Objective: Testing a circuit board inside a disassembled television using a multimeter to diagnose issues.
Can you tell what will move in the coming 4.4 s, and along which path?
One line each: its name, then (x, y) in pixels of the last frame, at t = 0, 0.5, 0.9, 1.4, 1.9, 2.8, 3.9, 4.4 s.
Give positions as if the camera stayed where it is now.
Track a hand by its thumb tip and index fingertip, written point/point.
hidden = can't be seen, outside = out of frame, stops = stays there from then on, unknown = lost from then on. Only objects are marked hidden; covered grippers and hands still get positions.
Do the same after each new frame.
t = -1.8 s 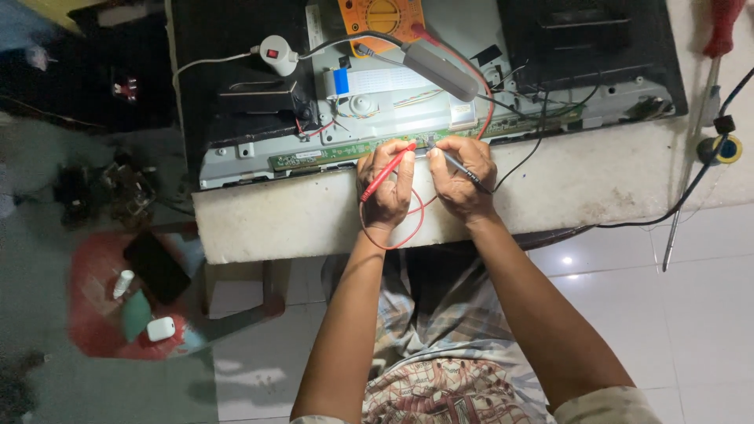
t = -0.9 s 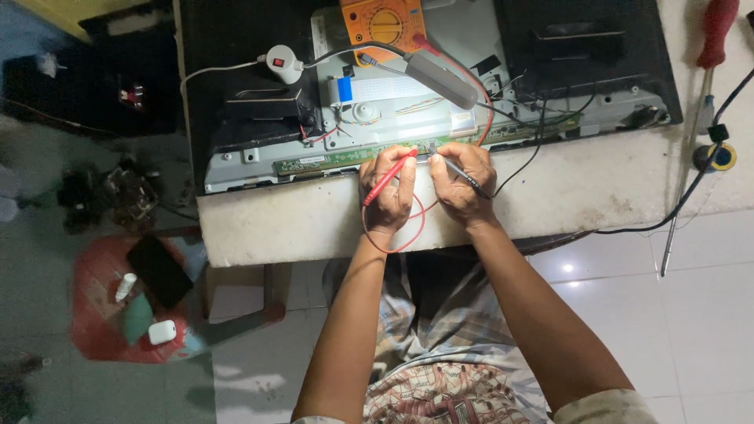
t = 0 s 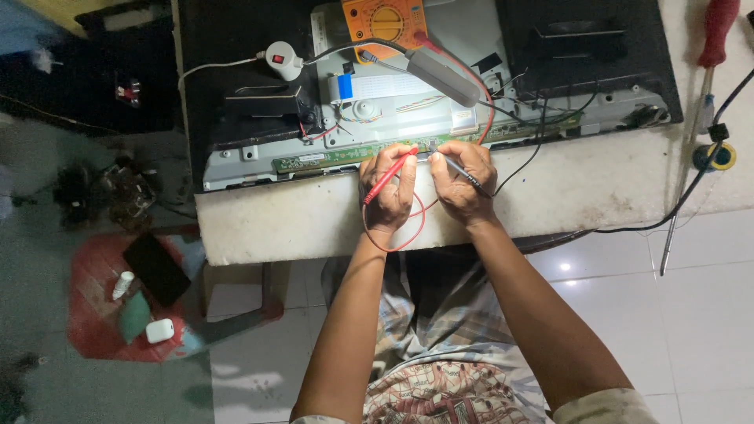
black multimeter probe: (461, 171) (461, 171) (460, 171) (497, 170) (506, 153) stops
right hand: (437, 155)/(441, 151) (437, 156)/(441, 152) (437, 156)/(441, 152) (488, 144)/(483, 129) (480, 148)/(488, 130) stops

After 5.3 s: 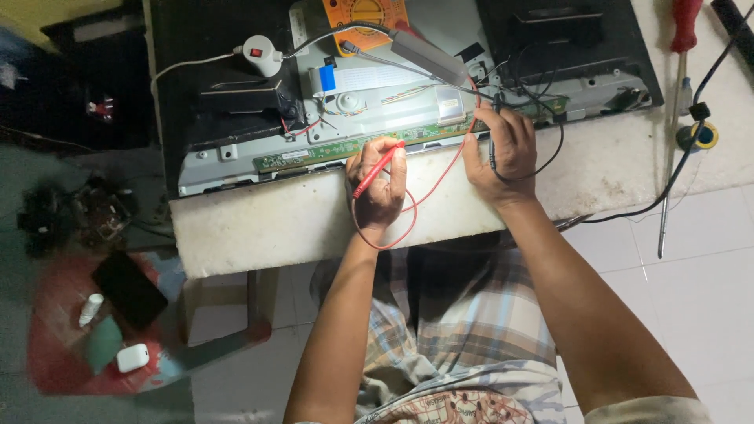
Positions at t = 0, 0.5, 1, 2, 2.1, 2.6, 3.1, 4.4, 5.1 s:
red multimeter probe: (379, 166) (379, 166) (379, 165) (412, 148) (413, 146) (416, 142) (422, 134) (413, 142) (412, 140)
black multimeter probe: (494, 133) (485, 134) (488, 120) (492, 116) (492, 116) (491, 114) (491, 114) (495, 116) (489, 114)
left hand: (399, 149)/(397, 145) (399, 149)/(397, 144) (398, 147)/(396, 142) (431, 149)/(434, 123) (431, 150)/(438, 125) (436, 135)/(441, 121) stops
right hand: (469, 134)/(475, 112) (464, 131)/(469, 115) (456, 120)/(463, 111) (468, 126)/(470, 113) stops

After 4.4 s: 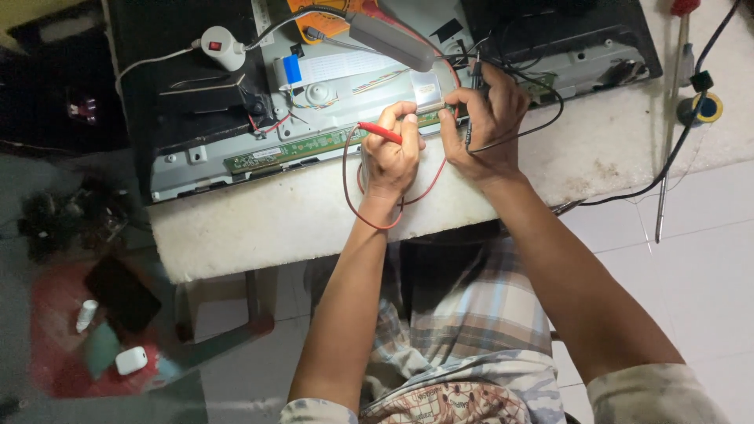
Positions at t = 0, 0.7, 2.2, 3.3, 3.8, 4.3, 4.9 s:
red multimeter probe: (386, 134) (384, 131) (386, 130) (456, 187) (499, 201) (476, 171) (476, 171)
black multimeter probe: (474, 100) (467, 99) (509, 100) (488, 111) (506, 93) (498, 98) (493, 97)
left hand: (409, 116)/(414, 108) (411, 120)/(418, 111) (408, 139)/(407, 112) (432, 163)/(434, 148) (499, 174)/(500, 153) (415, 123)/(414, 113) (416, 117)/(415, 106)
right hand: (446, 111)/(452, 100) (448, 114)/(451, 102) (500, 97)/(500, 89) (466, 105)/(466, 105) (480, 87)/(480, 89) (475, 93)/(482, 93) (473, 91)/(479, 92)

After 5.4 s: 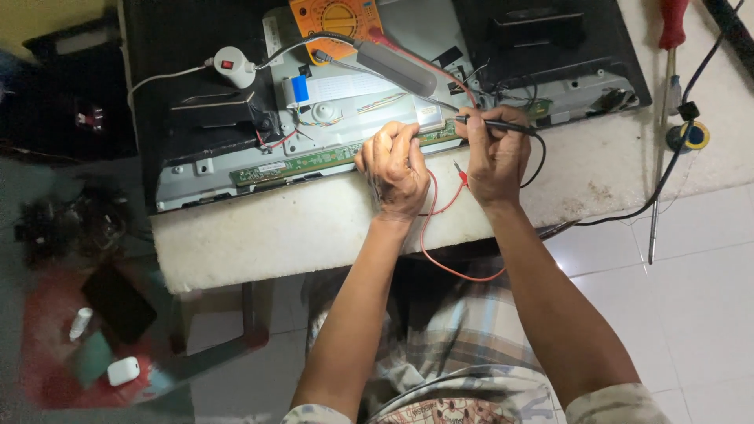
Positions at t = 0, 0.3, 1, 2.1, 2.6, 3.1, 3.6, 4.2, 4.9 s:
black multimeter probe: (494, 122) (484, 123) (483, 121) (505, 125) (498, 128) (474, 147) (487, 142) (433, 162) (375, 160)
left hand: (414, 139)/(418, 129) (413, 139)/(419, 129) (412, 141)/(419, 129) (414, 118)/(448, 112) (409, 119)/(451, 113) (409, 126)/(446, 119) (422, 130)/(442, 100) (428, 163)/(429, 151) (396, 149)/(384, 147)
right hand: (474, 117)/(481, 116) (464, 119)/(474, 116) (462, 114)/(471, 114) (483, 120)/(488, 121) (478, 124)/(484, 123) (459, 135)/(464, 134) (467, 130)/(477, 128) (429, 168)/(440, 133) (422, 143)/(457, 117)

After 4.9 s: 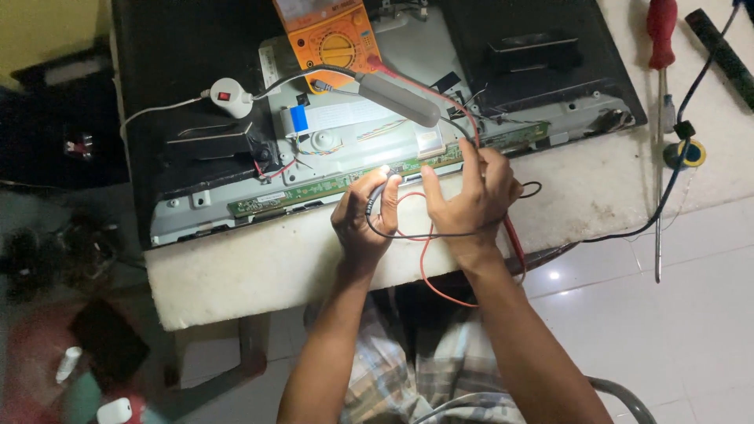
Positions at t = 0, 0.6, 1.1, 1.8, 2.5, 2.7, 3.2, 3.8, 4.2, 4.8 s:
black multimeter probe: (378, 192) (378, 160) (383, 137) (384, 135) (386, 135) (392, 137) (428, 122) (436, 121) (433, 121) (398, 130)
left hand: (399, 179)/(387, 179) (398, 154)/(386, 152) (397, 133)/(390, 132) (397, 131)/(392, 131) (398, 130)/(396, 134) (404, 133)/(397, 136) (434, 115)/(434, 118) (439, 113)/(436, 118) (438, 111)/(434, 114) (418, 122)/(415, 123)
right hand: (424, 170)/(459, 145) (417, 159)/(449, 150) (420, 158)/(449, 148) (424, 156)/(454, 144) (423, 157)/(455, 143) (423, 159)/(454, 144) (425, 150)/(453, 150) (411, 150)/(454, 151) (407, 152)/(453, 150) (417, 156)/(450, 149)

